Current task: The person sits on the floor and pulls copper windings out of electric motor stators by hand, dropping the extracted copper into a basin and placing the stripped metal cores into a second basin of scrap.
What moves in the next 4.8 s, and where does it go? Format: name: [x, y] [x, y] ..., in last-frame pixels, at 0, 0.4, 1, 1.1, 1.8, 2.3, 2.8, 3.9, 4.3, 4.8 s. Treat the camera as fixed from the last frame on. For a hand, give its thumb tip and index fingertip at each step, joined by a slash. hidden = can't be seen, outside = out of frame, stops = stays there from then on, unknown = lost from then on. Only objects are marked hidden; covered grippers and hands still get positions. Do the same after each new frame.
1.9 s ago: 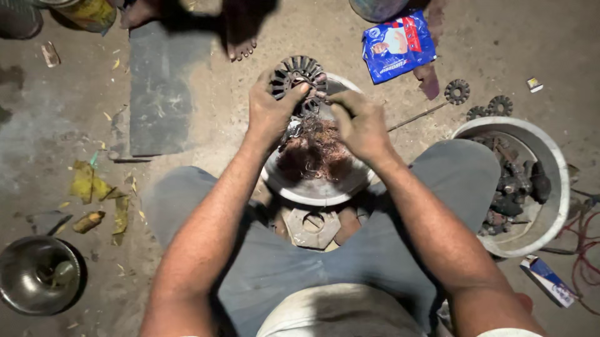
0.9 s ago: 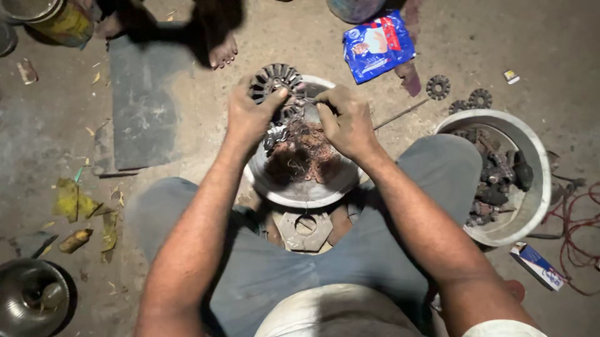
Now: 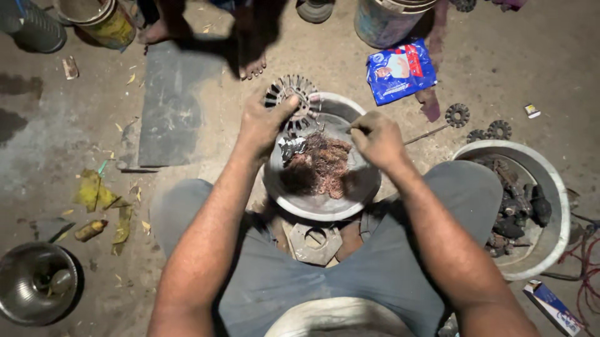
round slotted motor stator: [292, 102] [296, 107] [290, 94] [293, 95] [279, 110] [268, 110] [277, 112] [287, 113] [283, 112] [294, 119]
tangle of copper winding wire: [343, 127] [326, 126] [334, 115] [349, 109] [331, 133] [339, 126] [325, 130] [323, 138] [323, 141] [336, 129]
left hand: [298, 99]/[294, 87] [298, 102]/[299, 96] [296, 90]/[286, 78] [295, 88]/[288, 77] [279, 104]/[276, 95] [269, 108]/[266, 94] [276, 106]/[276, 97] [289, 109]/[280, 96] [285, 109]/[276, 97] [295, 116]/[285, 103]
right hand: [353, 127]/[351, 119] [331, 132]/[329, 123] [353, 124]/[345, 112] [362, 117]/[355, 107] [341, 133]/[335, 128] [343, 138]/[341, 125] [337, 132]/[331, 130] [332, 138]/[327, 134] [338, 138]/[332, 135] [345, 131]/[341, 122]

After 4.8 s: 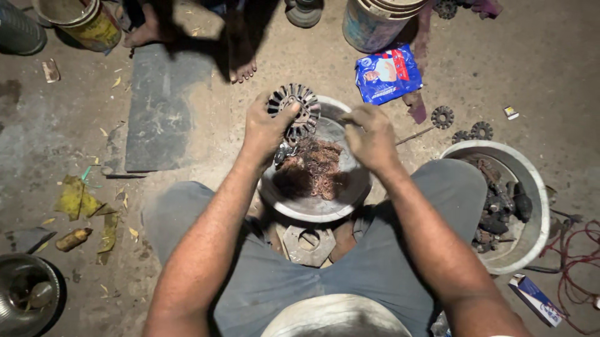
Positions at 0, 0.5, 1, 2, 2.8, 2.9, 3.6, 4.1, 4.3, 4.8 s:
round slotted motor stator: [293, 110] [295, 113] [282, 100] [293, 112] [290, 104] [293, 110] [299, 108] [270, 95] [279, 98] [270, 90]
tangle of copper winding wire: [338, 120] [323, 123] [329, 124] [324, 123] [339, 116] [323, 139] [333, 117] [319, 127] [314, 128] [340, 114]
left hand: [295, 106]/[284, 94] [297, 110]/[293, 100] [286, 96]/[274, 84] [294, 108]/[291, 98] [293, 102]/[279, 90] [296, 104]/[275, 87] [301, 102]/[293, 91] [274, 97]/[268, 85] [284, 92]/[257, 76] [277, 87]/[266, 76]
right hand: [347, 122]/[344, 113] [337, 123]/[333, 121] [342, 126]/[336, 124] [330, 128]/[326, 123] [345, 125]/[338, 126] [337, 129]/[332, 131] [341, 120]/[334, 117] [330, 130]/[327, 120] [324, 132]/[320, 114] [351, 123]/[342, 120]

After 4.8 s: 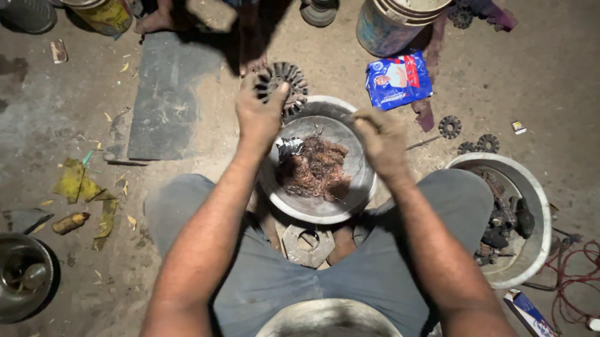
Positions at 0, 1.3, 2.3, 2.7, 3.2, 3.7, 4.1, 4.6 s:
round slotted motor stator: [281, 88] [285, 92] [293, 98] [296, 101] [298, 102] [290, 95] [317, 92] [327, 84]
tangle of copper winding wire: [349, 117] [356, 117] [338, 122] [328, 141] [329, 125] [358, 115] [329, 124] [345, 108]
left hand: [289, 85]/[278, 73] [288, 88]/[277, 76] [294, 93]/[286, 77] [296, 94]/[294, 84] [303, 94]/[280, 81] [292, 90]/[275, 74] [320, 81]/[291, 76] [326, 83]/[304, 77]
right hand: [359, 127]/[350, 123] [359, 122]/[353, 120] [348, 125]/[341, 117] [336, 139]/[327, 132] [343, 122]/[336, 121] [359, 118]/[354, 120] [336, 123]/[336, 115] [351, 110]/[347, 107]

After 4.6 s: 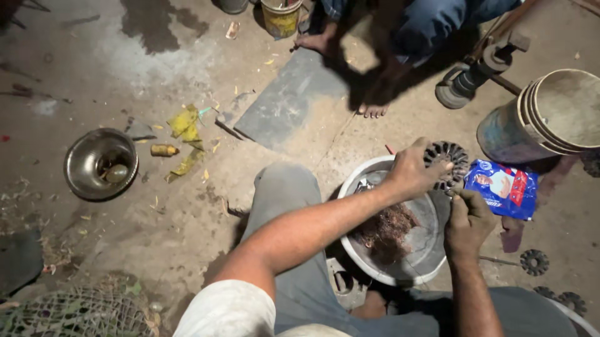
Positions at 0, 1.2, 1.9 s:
round slotted motor stator: [445, 164] [420, 175] [416, 181]
tangle of copper winding wire: [451, 192] [433, 201] [429, 207]
left hand: [446, 163]/[426, 148] [429, 176]/[423, 163] [426, 179]/[409, 154]
right hand: [457, 197]/[453, 192] [441, 211]/[438, 204] [437, 210]/[430, 208]

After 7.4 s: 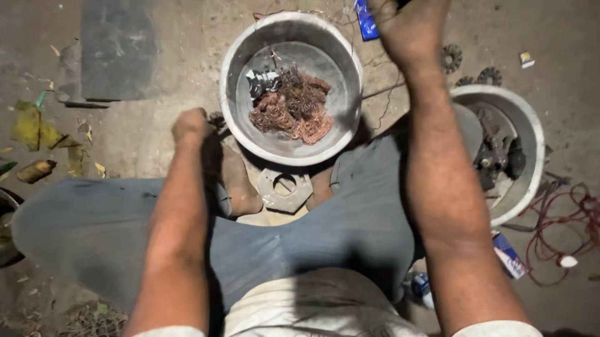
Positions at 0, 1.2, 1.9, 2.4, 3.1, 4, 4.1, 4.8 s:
round slotted motor stator: [215, 124] [178, 138] stops
tangle of copper winding wire: [386, 66] [371, 98] [307, 61] [293, 58] [290, 64] [291, 157] [286, 162] [290, 103]
left hand: [213, 124]/[206, 118] [388, 129]/[369, 22] [314, 68]/[315, 49] [303, 61]/[300, 30] [300, 61]/[291, 41] [294, 90]/[296, 102] [282, 91]/[285, 105] [295, 128]/[266, 63]
right hand: outside [391, 54]/[415, 72] [404, 19]/outside [324, 57]/[299, 60] [280, 95]/[286, 68] [272, 138]/[269, 118] [265, 153]/[256, 116] [307, 105]/[306, 86]

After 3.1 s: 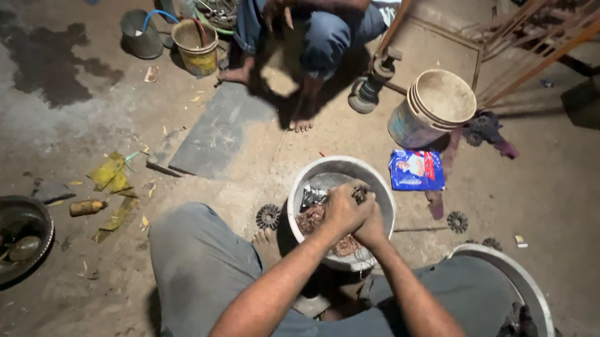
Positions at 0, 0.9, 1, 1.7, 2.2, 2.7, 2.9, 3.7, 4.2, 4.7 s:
tangle of copper winding wire: [360, 195] [356, 256] [354, 258] [362, 218] [354, 238] [368, 244] [355, 237] [302, 206] [269, 168] [345, 181]
left hand: [375, 195]/[369, 182] [384, 210]/[381, 217] [378, 208]/[376, 217] [360, 236]/[354, 190] [345, 248]/[345, 237] [368, 267]/[369, 222] [360, 255]/[363, 233] [318, 209]/[317, 216] [307, 171]/[280, 159] [360, 212]/[347, 169]
right hand: [343, 213]/[351, 196] [334, 241]/[337, 225] [329, 249]/[331, 221] [375, 223]/[376, 210] [364, 240]/[370, 223] [409, 223]/[388, 222] [385, 217]/[370, 210] [293, 255]/[293, 251] [293, 252]/[296, 259] [375, 203]/[372, 190]

